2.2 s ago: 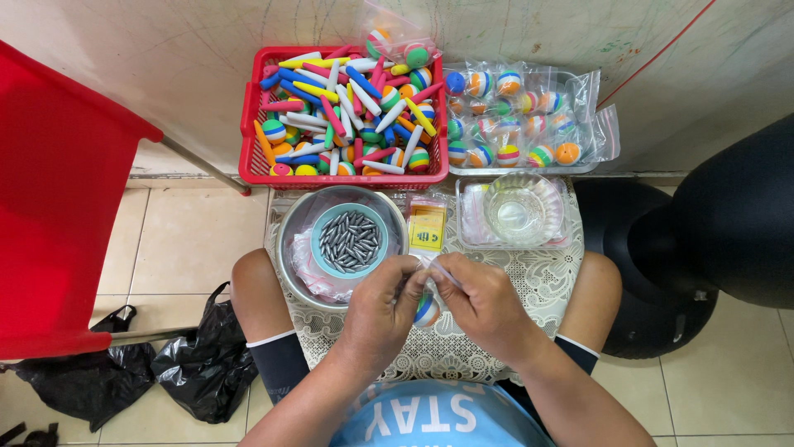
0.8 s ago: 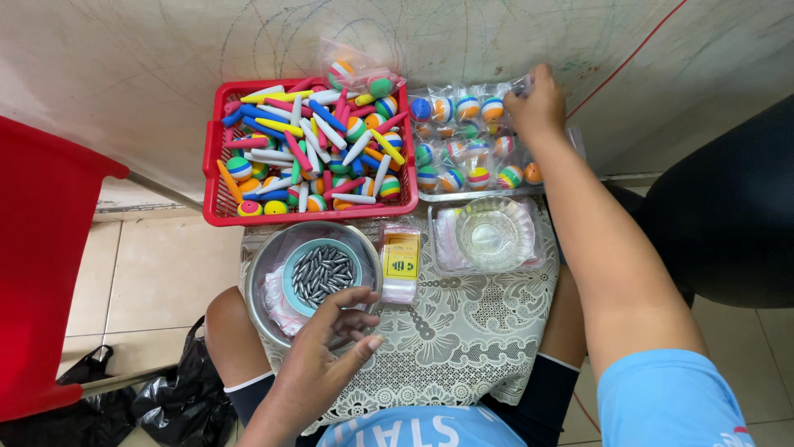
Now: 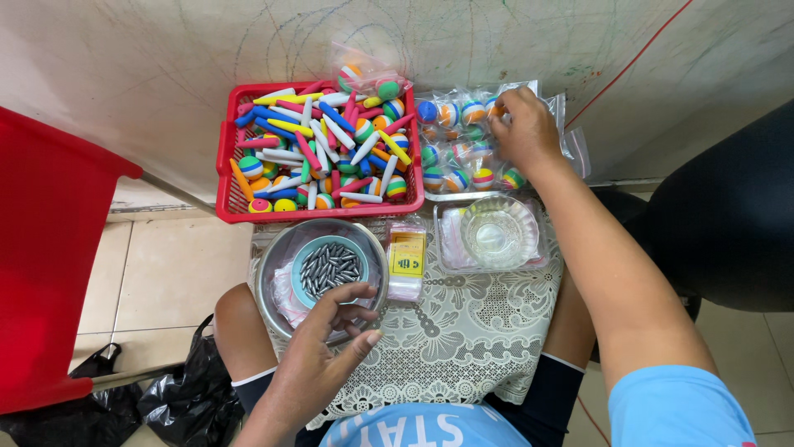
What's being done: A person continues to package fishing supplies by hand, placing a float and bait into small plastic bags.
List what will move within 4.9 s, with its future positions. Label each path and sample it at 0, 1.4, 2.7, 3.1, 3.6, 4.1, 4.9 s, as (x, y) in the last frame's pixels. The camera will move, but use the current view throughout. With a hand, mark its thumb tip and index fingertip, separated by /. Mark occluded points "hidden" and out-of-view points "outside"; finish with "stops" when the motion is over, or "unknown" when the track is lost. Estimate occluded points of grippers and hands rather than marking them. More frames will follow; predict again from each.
left hand: (377, 332)/(372, 289) (369, 337)/(361, 293) (282, 300)/(275, 288) (285, 293)/(277, 275) (297, 287)/(286, 270) (306, 282)/(294, 266) (322, 285)/(313, 271)
right hand: (495, 117)/(498, 112) (448, 122)/(455, 85) (410, 345)/(405, 321) (405, 351)/(400, 329) (407, 350)/(402, 331) (407, 356)/(402, 336) (335, 186)/(302, 172)

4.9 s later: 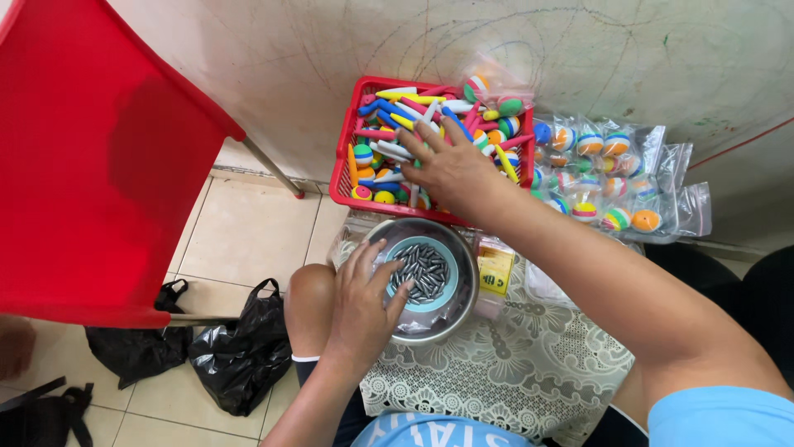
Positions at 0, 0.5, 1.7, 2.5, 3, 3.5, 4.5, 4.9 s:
striped ball float with orange and green ends: hidden hidden (451, 256) (418, 271) stops
clear fluted glass dish: (594, 275) (594, 275) (594, 275) (593, 270) (678, 256) (675, 267) (589, 267) (602, 277)
left hand: (410, 282)/(401, 267) (410, 285)/(402, 265) (375, 276)/(365, 259) (538, 285)/(533, 278) (552, 268)/(544, 241) (560, 251)/(553, 245) (420, 251)/(414, 256) (439, 266)/(444, 266)
right hand: (435, 189)/(408, 170) (419, 181)/(408, 177) (443, 274)/(455, 246) (622, 260)/(644, 262) (717, 259)/(715, 259) (716, 269)/(712, 271) (622, 261)/(625, 265) (538, 321)/(535, 302)

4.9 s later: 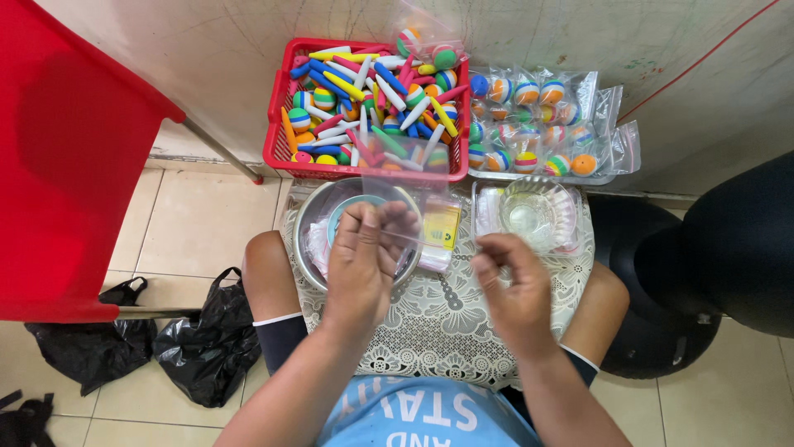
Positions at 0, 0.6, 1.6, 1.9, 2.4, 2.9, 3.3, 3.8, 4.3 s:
small clear zip bag: (399, 186) (419, 226) (416, 257) (416, 273) (420, 269) (431, 268) (434, 279) (437, 255) (447, 273)
left hand: (374, 215)/(379, 215) (407, 259)/(407, 250) (439, 296)/(402, 216) (440, 303)/(425, 237) (447, 288)/(426, 235) (452, 286)/(435, 244) (450, 316)/(423, 252) (376, 272)/(353, 236) (435, 265)/(446, 252)
right hand: (475, 261)/(474, 245) (463, 248)/(467, 239) (416, 244)/(449, 270) (416, 262)/(440, 278) (442, 255)/(448, 268) (449, 292)/(459, 257) (463, 294)/(454, 285) (452, 287)/(443, 275) (437, 298)/(423, 282)

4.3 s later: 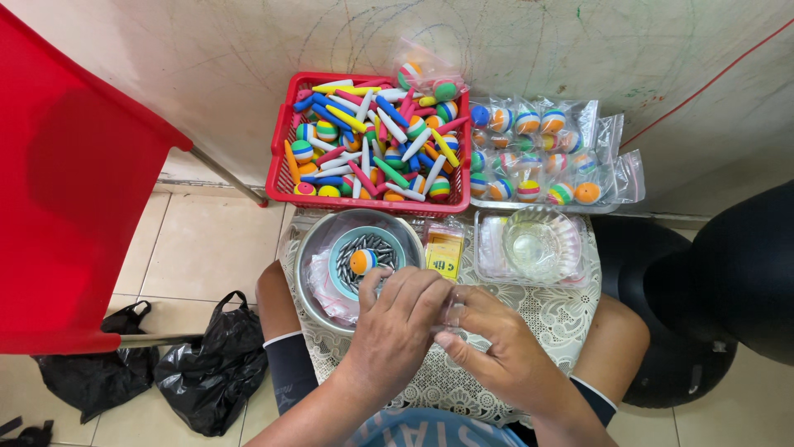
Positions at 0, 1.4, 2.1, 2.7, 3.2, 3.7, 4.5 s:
striped ball float with orange and green ends: (362, 261) (362, 263) (435, 262) (413, 281) (415, 285) (399, 297) (403, 300)
small clear zip bag: (449, 310) (311, 286) (404, 275) (410, 275) (423, 280) (414, 290) (420, 293)
left hand: (437, 301)/(448, 288) (358, 295)/(302, 257) (440, 287)/(402, 246) (438, 312)/(401, 243) (421, 296)/(412, 260) (429, 296)/(415, 271) (423, 314)/(405, 268)
right hand: (439, 338)/(424, 320) (368, 281)/(356, 252) (439, 286)/(463, 255) (442, 280)/(435, 274) (454, 296)/(448, 293) (455, 303)/(448, 295) (463, 292)/(452, 294)

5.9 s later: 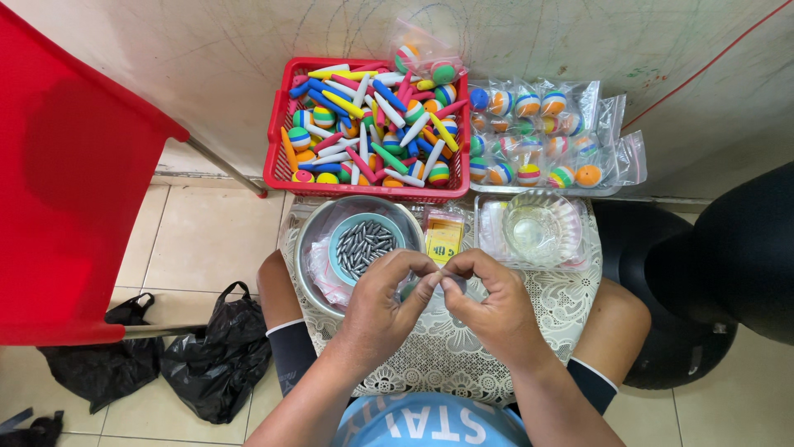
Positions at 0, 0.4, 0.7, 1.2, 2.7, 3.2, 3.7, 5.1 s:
striped ball float with orange and green ends: (411, 291) (411, 294) (410, 295) (409, 296) (414, 301) (420, 303) (423, 294) (576, 106)
small clear zip bag: (428, 288) (429, 290) (430, 291) (432, 295) (434, 283) (438, 287) (435, 279) (590, 105)
left hand: (440, 274)/(439, 271) (440, 280)/(435, 280) (439, 283)/(435, 283) (439, 285)/(434, 287) (420, 263)/(420, 265) (420, 260)/(419, 258) (411, 260)/(407, 238) (380, 276)/(368, 241)
right hand: (444, 286)/(441, 280) (443, 286)/(442, 286) (444, 289)/(443, 290) (442, 292)/(443, 296) (429, 297)/(419, 289) (423, 306)/(415, 293) (433, 292)/(419, 283) (594, 114)/(647, 83)

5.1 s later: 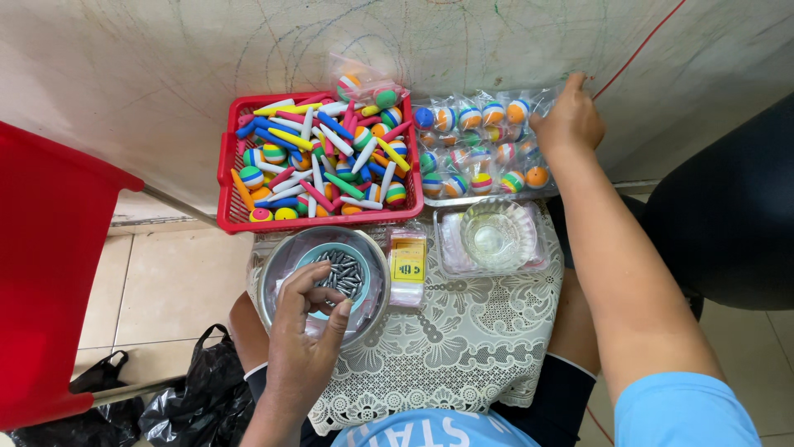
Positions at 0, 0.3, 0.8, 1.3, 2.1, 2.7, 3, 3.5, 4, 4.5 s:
left hand: (343, 304)/(327, 270) (334, 308)/(321, 276) (343, 310)/(334, 280) (347, 310)/(337, 281) (351, 315)/(338, 280) (349, 316)/(336, 279) (315, 310)/(300, 277) (276, 296)/(264, 284) (281, 301)/(279, 287) (280, 296)/(277, 282)
right hand: (535, 116)/(577, 83) (581, 89)/(574, 86) (522, 125)/(516, 104) (511, 128)/(514, 105) (444, 128)/(463, 87) (438, 120)/(468, 79) (448, 117)/(487, 62) (504, 257)/(504, 225) (437, 327)/(430, 313) (430, 335)/(423, 320)

